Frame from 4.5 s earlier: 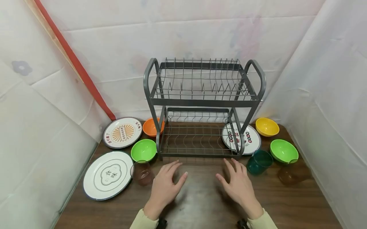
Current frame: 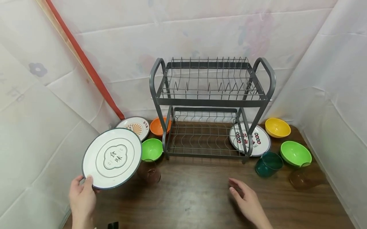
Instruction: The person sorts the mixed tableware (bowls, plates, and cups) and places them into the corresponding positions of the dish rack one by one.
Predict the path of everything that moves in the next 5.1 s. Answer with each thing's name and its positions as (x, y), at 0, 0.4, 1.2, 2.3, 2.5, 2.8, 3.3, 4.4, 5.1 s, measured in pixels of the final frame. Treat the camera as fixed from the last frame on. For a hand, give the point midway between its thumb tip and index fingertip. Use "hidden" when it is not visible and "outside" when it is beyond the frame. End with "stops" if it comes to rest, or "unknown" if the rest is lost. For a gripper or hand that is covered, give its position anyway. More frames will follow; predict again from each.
white plate with blue rim and black emblem: (112, 158) (136, 154) (176, 161) (205, 177) (206, 178) (206, 179) (208, 179) (207, 182) (210, 175)
left hand: (80, 176) (101, 165) (144, 164) (174, 172) (175, 173) (176, 175) (177, 175) (176, 175) (178, 173)
right hand: (225, 183) (232, 179) (227, 176) (224, 174) (226, 176) (226, 177) (228, 177) (225, 180) (228, 175)

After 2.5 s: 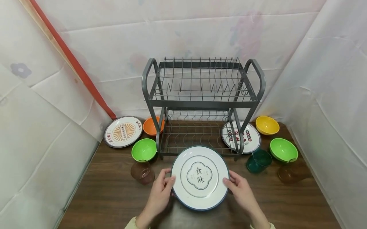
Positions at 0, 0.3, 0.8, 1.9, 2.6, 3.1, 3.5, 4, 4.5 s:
white plate with blue rim and black emblem: (200, 177) (200, 178) (202, 178) (201, 181) (204, 175) (201, 167) (199, 161) (195, 158) (190, 160)
right hand: (219, 174) (219, 175) (221, 175) (218, 178) (221, 173) (219, 166) (216, 158) (208, 148) (204, 141)

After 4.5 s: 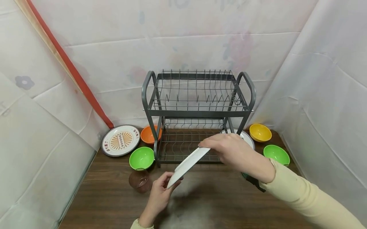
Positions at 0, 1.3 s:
white plate with blue rim and black emblem: (188, 165) (175, 95)
right hand: (201, 146) (181, 70)

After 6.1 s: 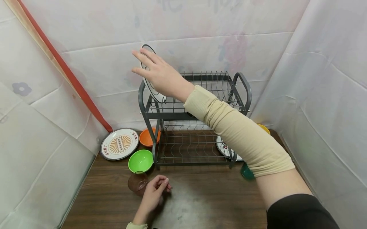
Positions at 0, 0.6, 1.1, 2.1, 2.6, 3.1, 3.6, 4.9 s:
left hand: (163, 181) (161, 181) (167, 183) (175, 183) (165, 175) (141, 165) (113, 158) (109, 157)
right hand: (136, 69) (144, 69) (154, 75) (199, 127) (204, 151) (202, 169) (200, 175) (197, 181)

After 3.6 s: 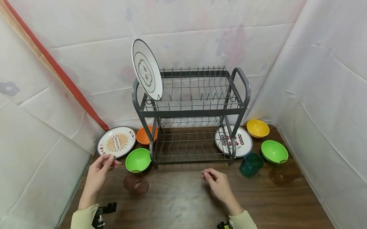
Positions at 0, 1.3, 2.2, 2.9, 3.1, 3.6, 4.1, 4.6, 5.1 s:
white plate with orange sunburst pattern: (116, 142) (116, 142) (117, 143) (118, 146) (114, 146) (111, 145) (112, 151) (119, 162) (143, 173)
left hand: (109, 158) (106, 157) (107, 158) (103, 160) (100, 161) (92, 162) (84, 168) (85, 166) (113, 164)

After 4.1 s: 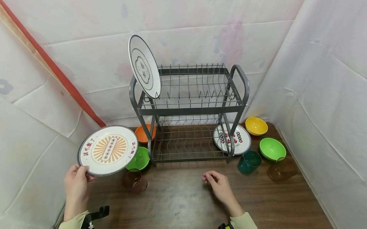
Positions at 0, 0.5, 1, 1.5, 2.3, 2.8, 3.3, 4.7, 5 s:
white plate with orange sunburst pattern: (109, 150) (116, 161) (141, 172) (168, 174) (190, 175) (191, 176) (192, 175) (197, 171) (198, 170)
left hand: (81, 167) (82, 165) (110, 163) (140, 165) (160, 173) (163, 174) (166, 176) (171, 184) (173, 185)
right hand: (200, 176) (201, 176) (201, 176) (203, 175) (211, 167) (210, 169) (208, 170) (208, 164) (207, 159)

